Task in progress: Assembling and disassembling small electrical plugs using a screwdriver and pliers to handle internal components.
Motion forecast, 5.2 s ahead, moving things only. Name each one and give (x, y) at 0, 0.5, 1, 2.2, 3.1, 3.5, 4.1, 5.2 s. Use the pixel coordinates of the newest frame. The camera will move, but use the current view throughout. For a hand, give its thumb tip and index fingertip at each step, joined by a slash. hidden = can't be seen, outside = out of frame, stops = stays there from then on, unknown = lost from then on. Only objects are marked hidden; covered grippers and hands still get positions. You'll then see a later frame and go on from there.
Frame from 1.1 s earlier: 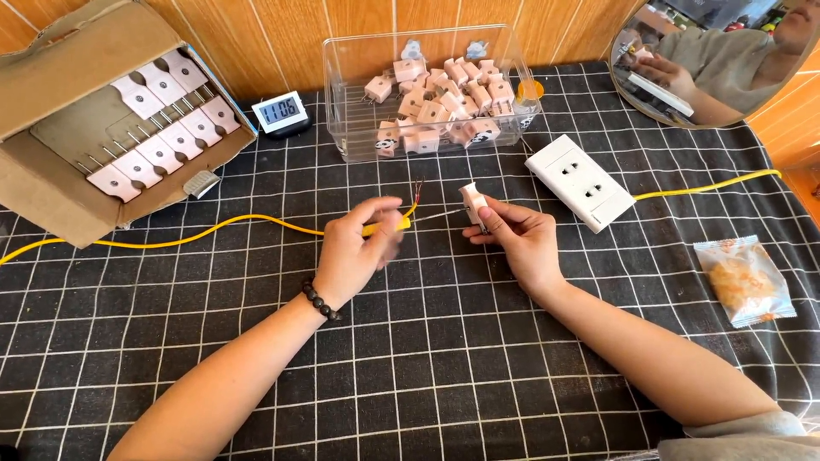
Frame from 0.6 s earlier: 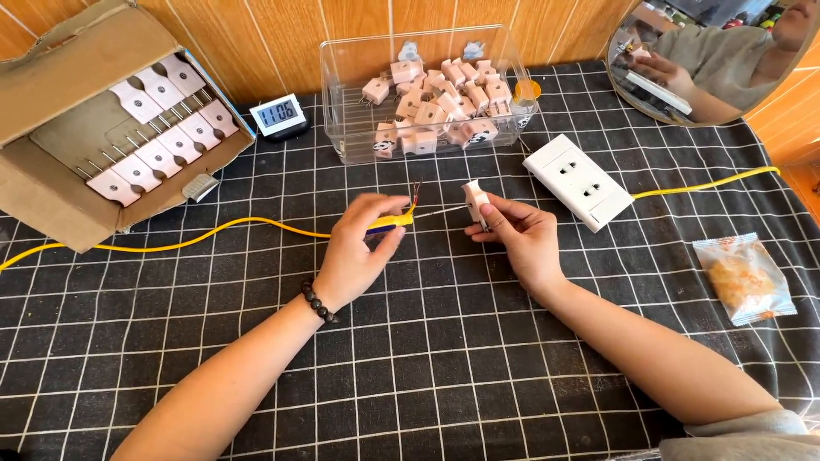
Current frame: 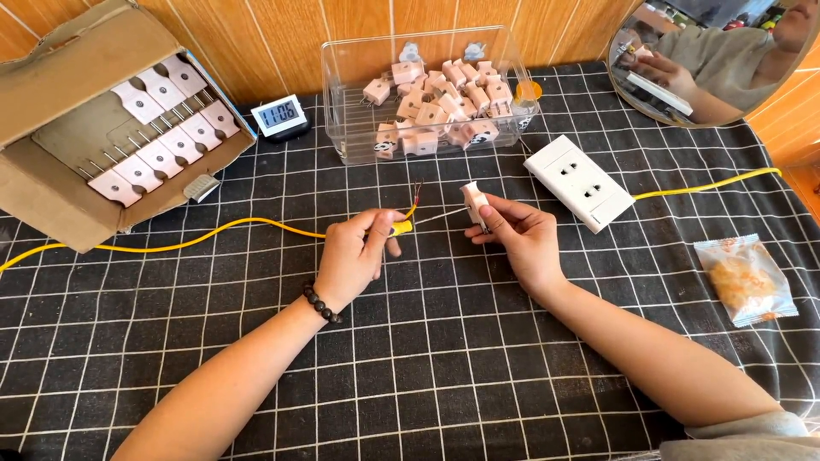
yellow-handled screwdriver: (405, 227) (404, 221) (396, 219) (401, 224) (428, 259) (408, 238) (425, 269) (426, 282)
pink plug casing: (474, 201) (477, 200) (474, 202) (483, 197) (438, 243) (461, 212) (458, 248) (502, 184)
pink plug cover half: hidden hidden hidden hidden (427, 243) (408, 220) (432, 247) hidden
left hand: (391, 218)/(404, 215) (405, 230)/(407, 206) (378, 207)/(390, 205) (383, 212)/(396, 212) (436, 268)/(425, 220) (415, 246)/(398, 205) (433, 276)/(427, 218) (432, 282)/(434, 228)
right hand: (479, 205)/(478, 194) (482, 203)/(480, 192) (492, 196)/(478, 189) (487, 199)/(487, 189) (452, 248)/(431, 232) (463, 233)/(467, 195) (458, 242)/(450, 237) (498, 184)/(506, 172)

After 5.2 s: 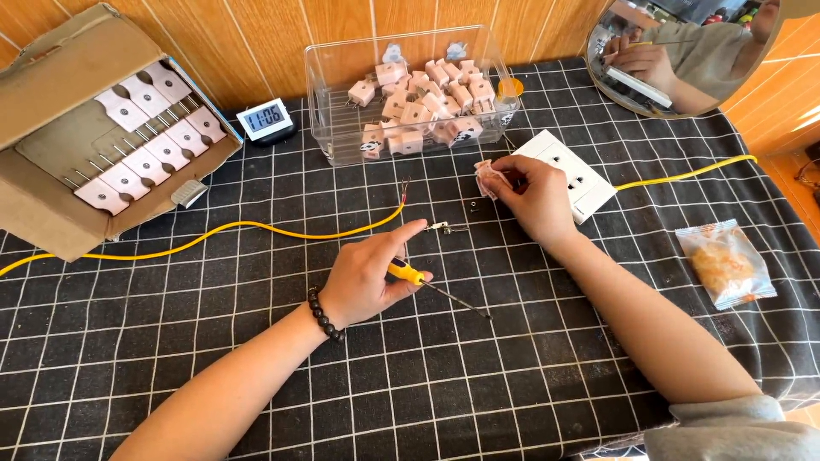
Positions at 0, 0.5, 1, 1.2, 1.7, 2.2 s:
metal plug prong: (451, 229) (451, 229) (451, 229) (446, 228) (440, 240) (433, 254)
left hand: (423, 277)/(423, 225) (419, 270)/(415, 220) (415, 265)/(411, 219) stops
right hand: (485, 179)/(493, 168) (488, 188)/(479, 183) (460, 232)/(455, 223) (456, 234)/(456, 228) (452, 245)/(449, 240) (451, 267)/(440, 258)

